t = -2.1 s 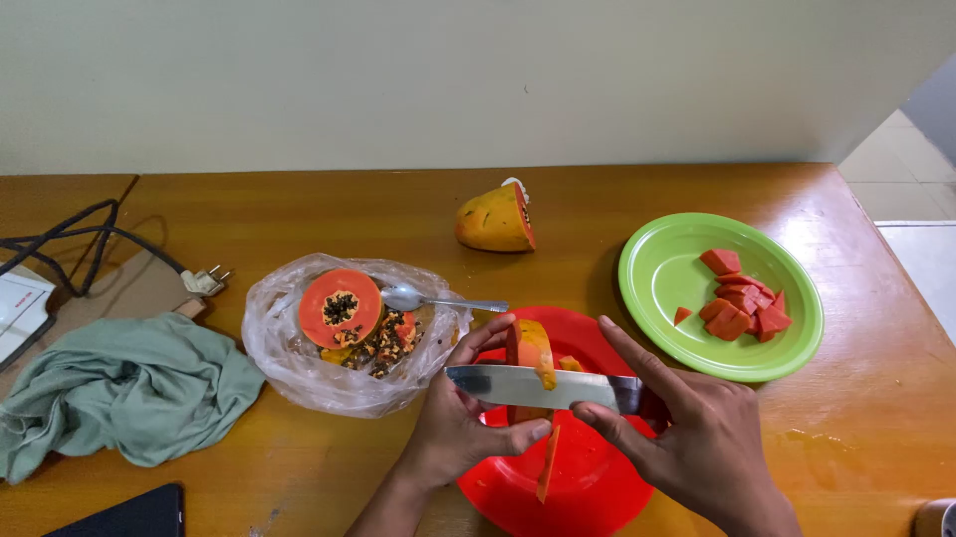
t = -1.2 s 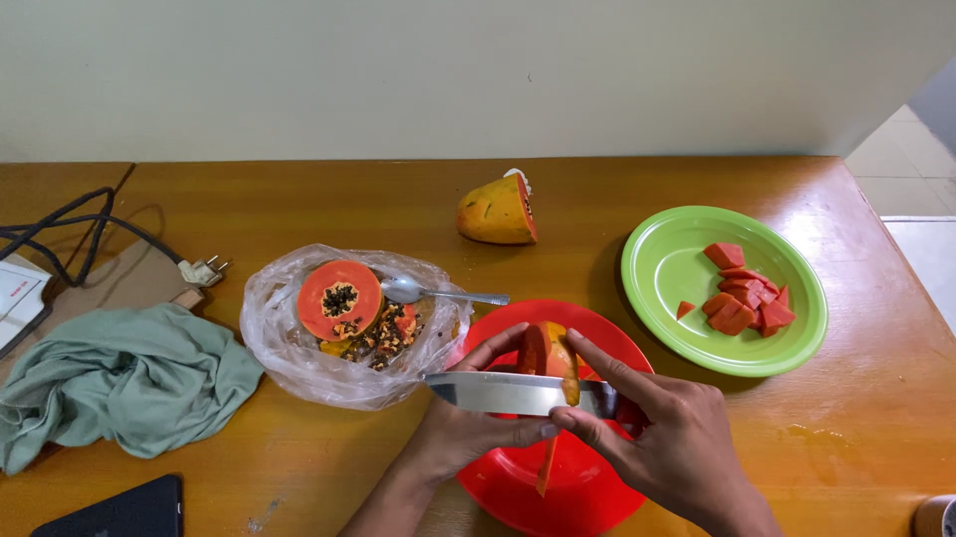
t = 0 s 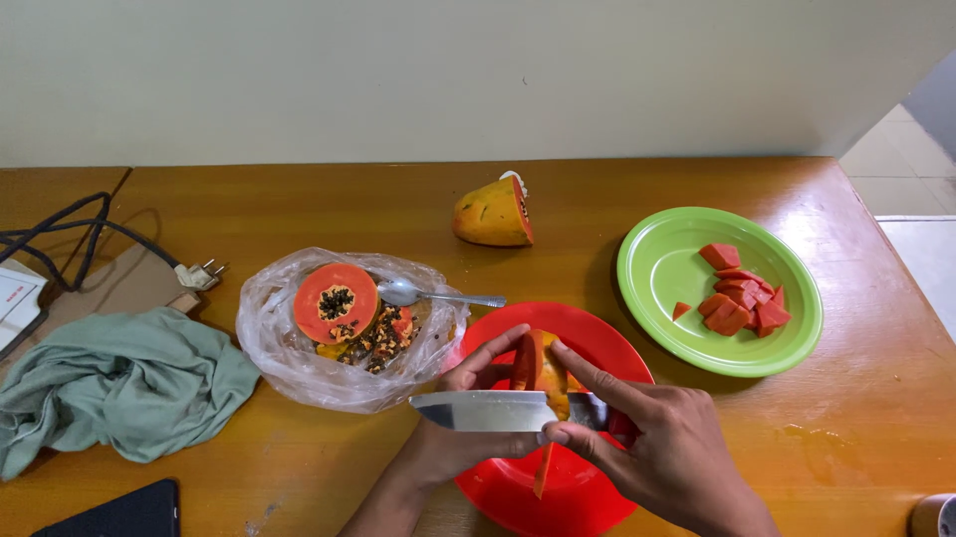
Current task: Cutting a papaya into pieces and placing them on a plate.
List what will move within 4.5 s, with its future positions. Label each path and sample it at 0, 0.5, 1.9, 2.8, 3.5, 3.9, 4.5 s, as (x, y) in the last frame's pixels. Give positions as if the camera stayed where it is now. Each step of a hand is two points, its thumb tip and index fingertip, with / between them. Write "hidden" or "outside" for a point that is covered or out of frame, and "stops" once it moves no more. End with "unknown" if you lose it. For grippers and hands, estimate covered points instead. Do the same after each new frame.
kitchen knife: (538, 412) (543, 403) (535, 405) (535, 407) (539, 392) (533, 402) (527, 412)

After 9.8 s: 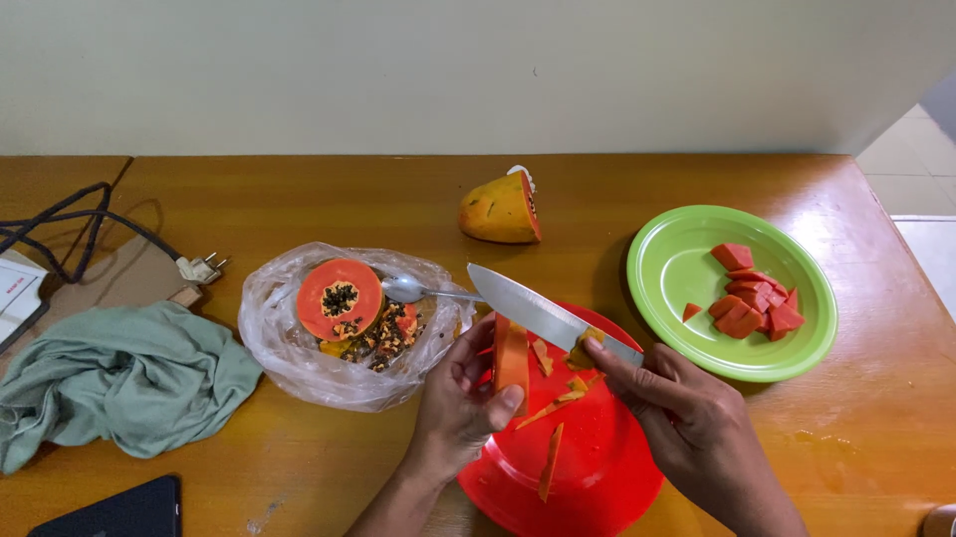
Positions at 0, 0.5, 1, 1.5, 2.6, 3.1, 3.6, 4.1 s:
kitchen knife: (575, 334) (573, 350) (538, 417) (542, 410) (565, 408) (567, 408) (572, 410) (568, 402)
thick papaya slice: (511, 365) (525, 379) (540, 383) (538, 388) stops
left hand: (517, 387)/(495, 316) (539, 405)/(516, 325) (551, 443)/(527, 320) (557, 450)/(529, 326) (541, 456)/(530, 327) (543, 454)/(528, 327) (544, 457)/(530, 331) (545, 465)/(527, 328)
right hand: (624, 384)/(592, 342) (616, 390)/(625, 311) (564, 440)/(568, 352) (573, 438)/(570, 363) (593, 435)/(587, 359) stops

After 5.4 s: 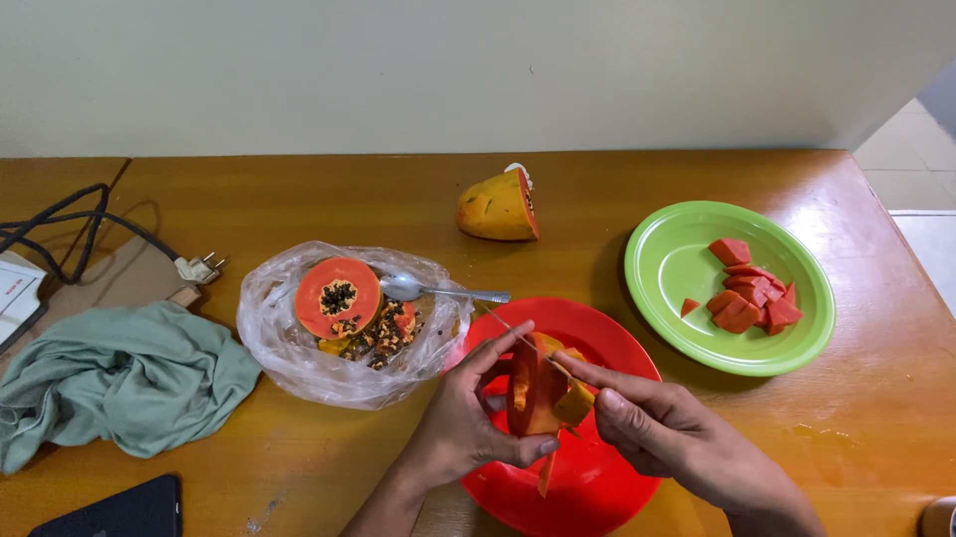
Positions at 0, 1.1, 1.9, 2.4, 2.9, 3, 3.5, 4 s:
kitchen knife: (562, 368) (543, 415) (547, 389) (545, 393) (540, 402) (538, 402) (540, 405) (534, 396)
left hand: (552, 442)/(533, 326) (552, 455)/(534, 320) (550, 453)/(522, 316) (538, 439)/(522, 321) (548, 449)/(528, 328) (551, 442)/(522, 327) (543, 460)/(532, 336) (553, 468)/(536, 334)
right hand: (606, 402)/(557, 357) (572, 444)/(565, 359) (578, 423)/(570, 358) (574, 423)/(568, 354) (571, 435)/(563, 367) (572, 434)/(560, 363) (576, 439)/(566, 366) (570, 426)/(559, 365)

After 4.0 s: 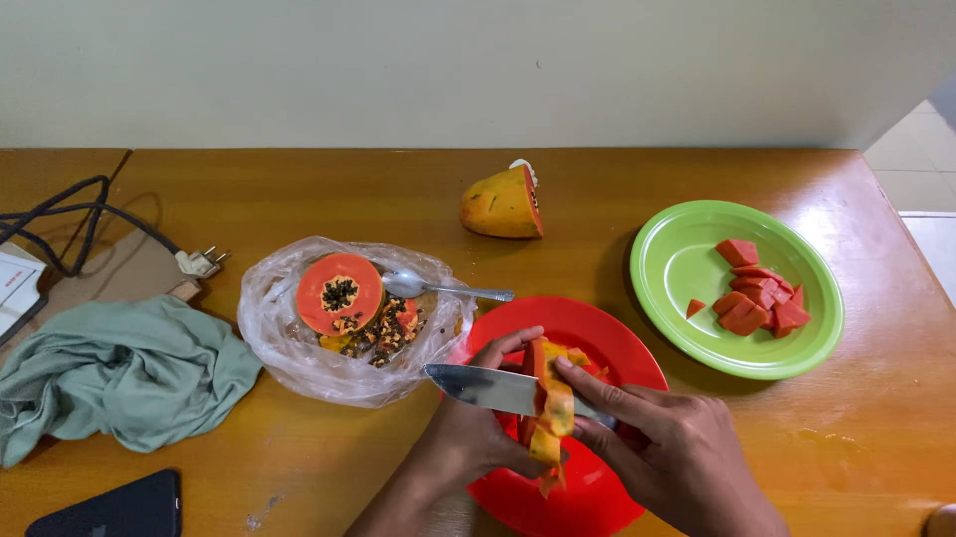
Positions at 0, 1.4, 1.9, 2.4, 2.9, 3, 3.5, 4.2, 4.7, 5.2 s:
kitchen knife: (538, 397) (541, 419) (557, 393) (542, 410) (541, 417) (541, 414) (543, 416) (545, 408) (544, 418) (544, 424)
left hand: (556, 470)/(540, 334) (555, 485)/(536, 335) (557, 457)/(536, 331) (559, 433)/(534, 328) (549, 440)/(542, 333) (554, 437)/(540, 335) (555, 463)/(540, 341) (558, 455)/(533, 333) (564, 457)/(537, 337) (567, 469)/(536, 342)
right hand: (574, 428)/(563, 366) (581, 448)/(569, 370) (574, 436)/(575, 355) (575, 444)/(574, 347) (575, 450)/(564, 363) (578, 450)/(564, 367) (584, 448)/(562, 371) (578, 444)/(563, 360) (581, 448)/(564, 365) (584, 452)/(577, 335)

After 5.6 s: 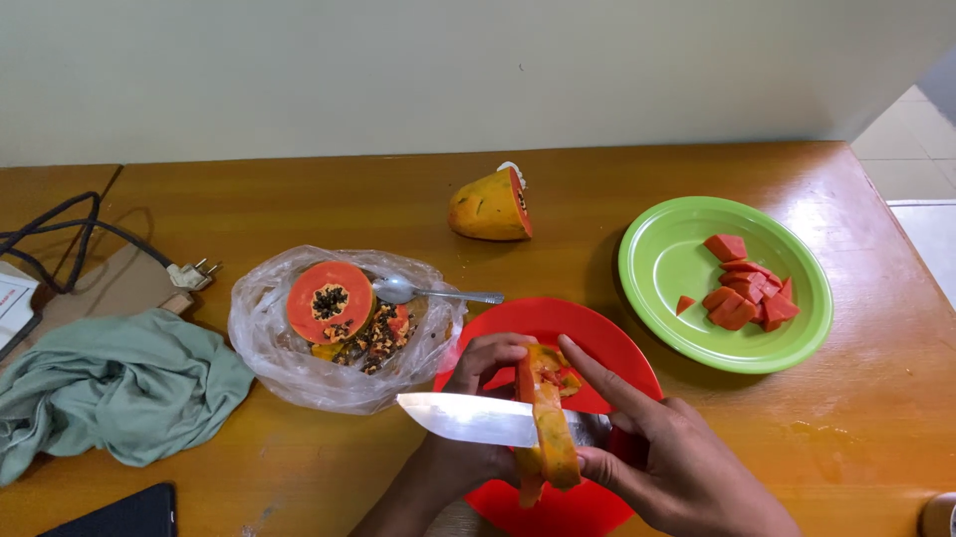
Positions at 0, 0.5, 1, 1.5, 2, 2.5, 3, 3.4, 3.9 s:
kitchen knife: (533, 425) (545, 403) (548, 365) (583, 324) (576, 357) (578, 351) (603, 322) stops
thick papaya slice: (538, 401) (542, 407) (537, 404) (520, 383) (501, 393) (504, 382) (507, 375) stops
left hand: (551, 479)/(520, 355) (561, 485)/(517, 364) (555, 475)/(506, 347) (546, 440)/(495, 330) (514, 448)/(479, 323) (517, 426)/(478, 323) (523, 428)/(492, 327) (523, 433)/(491, 329) (530, 437)/(493, 322)
right hand: (571, 455)/(562, 341) (581, 435)/(577, 329) (590, 414)/(557, 353) (630, 383)/(597, 317) (628, 367)/(625, 298) (641, 355)/(643, 283) (609, 380)/(658, 282) (654, 344)/(661, 283) (653, 345)/(658, 283)

